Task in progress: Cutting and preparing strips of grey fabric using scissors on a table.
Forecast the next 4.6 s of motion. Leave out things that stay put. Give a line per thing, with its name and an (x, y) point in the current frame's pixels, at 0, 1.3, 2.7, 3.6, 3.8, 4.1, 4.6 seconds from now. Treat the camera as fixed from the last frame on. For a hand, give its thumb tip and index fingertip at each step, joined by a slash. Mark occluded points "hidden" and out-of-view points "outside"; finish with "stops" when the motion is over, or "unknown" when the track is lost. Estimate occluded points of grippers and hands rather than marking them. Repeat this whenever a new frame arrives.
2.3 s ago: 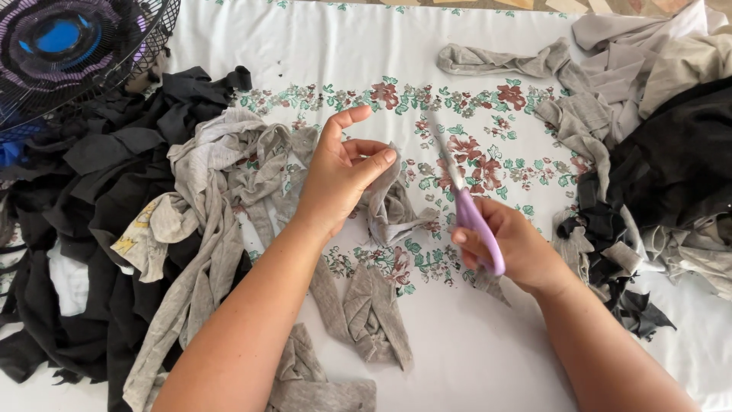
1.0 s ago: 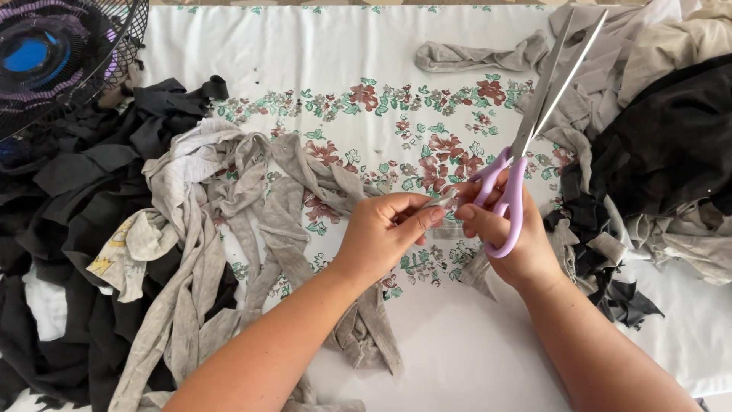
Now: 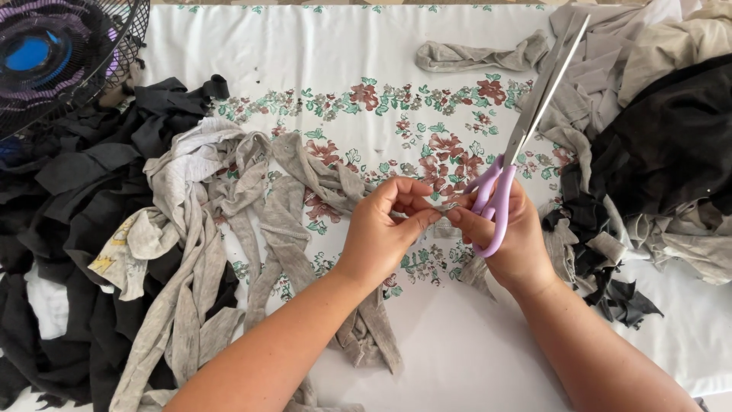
purple-handled scissors: (510, 153) (509, 152) (506, 154) (522, 150) (536, 143) (519, 146) (515, 149)
grey fabric strip: (440, 209) (439, 206) (439, 213) (453, 211) (472, 206) (453, 220) (439, 213)
left hand: (438, 214)/(429, 201) (434, 211)/(421, 203) (440, 225)/(436, 218) (449, 224)/(435, 206) (459, 231)/(464, 223) (461, 232)/(455, 204) (451, 224)/(444, 209)
right hand: (453, 216)/(469, 198) (453, 213)/(477, 196) (456, 219)/(473, 197) (469, 212)/(475, 194) (488, 207)/(492, 189) (478, 211)/(474, 188) (464, 215)/(469, 191)

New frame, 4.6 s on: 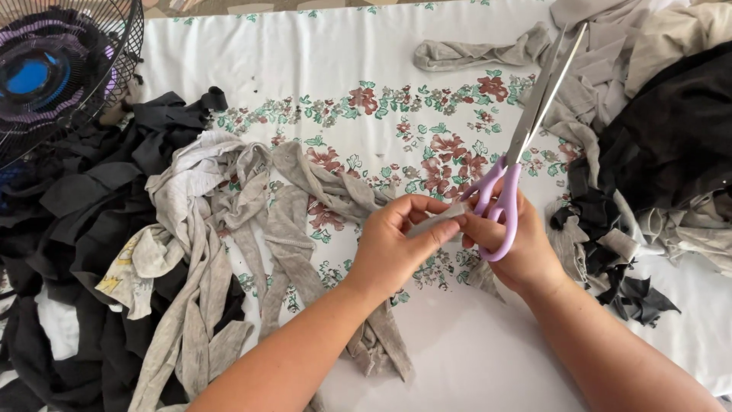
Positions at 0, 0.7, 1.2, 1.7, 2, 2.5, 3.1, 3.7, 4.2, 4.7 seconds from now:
purple-handled scissors: (515, 151) (512, 151) (506, 155) (504, 152) (509, 147) (516, 150) (533, 145) (532, 145) (468, 166) (411, 214)
grey fabric strip: (439, 220) (430, 219) (436, 216) (445, 216) (446, 213) (443, 216) (449, 219) (452, 217) (393, 223) (379, 208)
left hand: (452, 231)/(445, 215) (421, 198)/(421, 225) (427, 207)/(429, 209) (447, 224)/(440, 222) (445, 228)/(449, 214) (446, 226)/(434, 186) (435, 211)/(446, 212) (443, 224)/(437, 222) (394, 180)/(398, 160) (368, 165)/(355, 132)
right hand: (465, 220)/(469, 195) (460, 218)/(466, 198) (458, 225)/(469, 197) (465, 217)/(465, 202) (472, 208)/(468, 194) (463, 223)/(467, 191) (476, 218)/(484, 188) (478, 221)/(484, 188) (463, 224)/(451, 225) (431, 262)/(414, 261)

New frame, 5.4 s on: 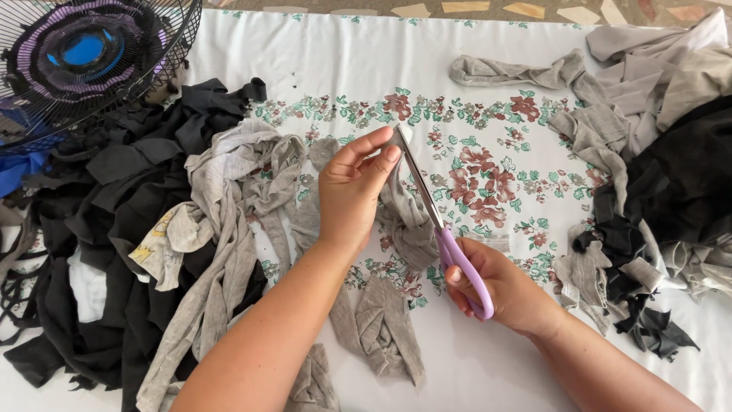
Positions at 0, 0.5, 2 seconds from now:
purple-handled scissors: (438, 220) (450, 217) (503, 171)
left hand: (394, 154)/(390, 132) (404, 162)/(389, 122) (413, 175)/(402, 149)
right hand: (445, 270)/(450, 276) (460, 265)/(464, 267) (510, 211)/(548, 192)

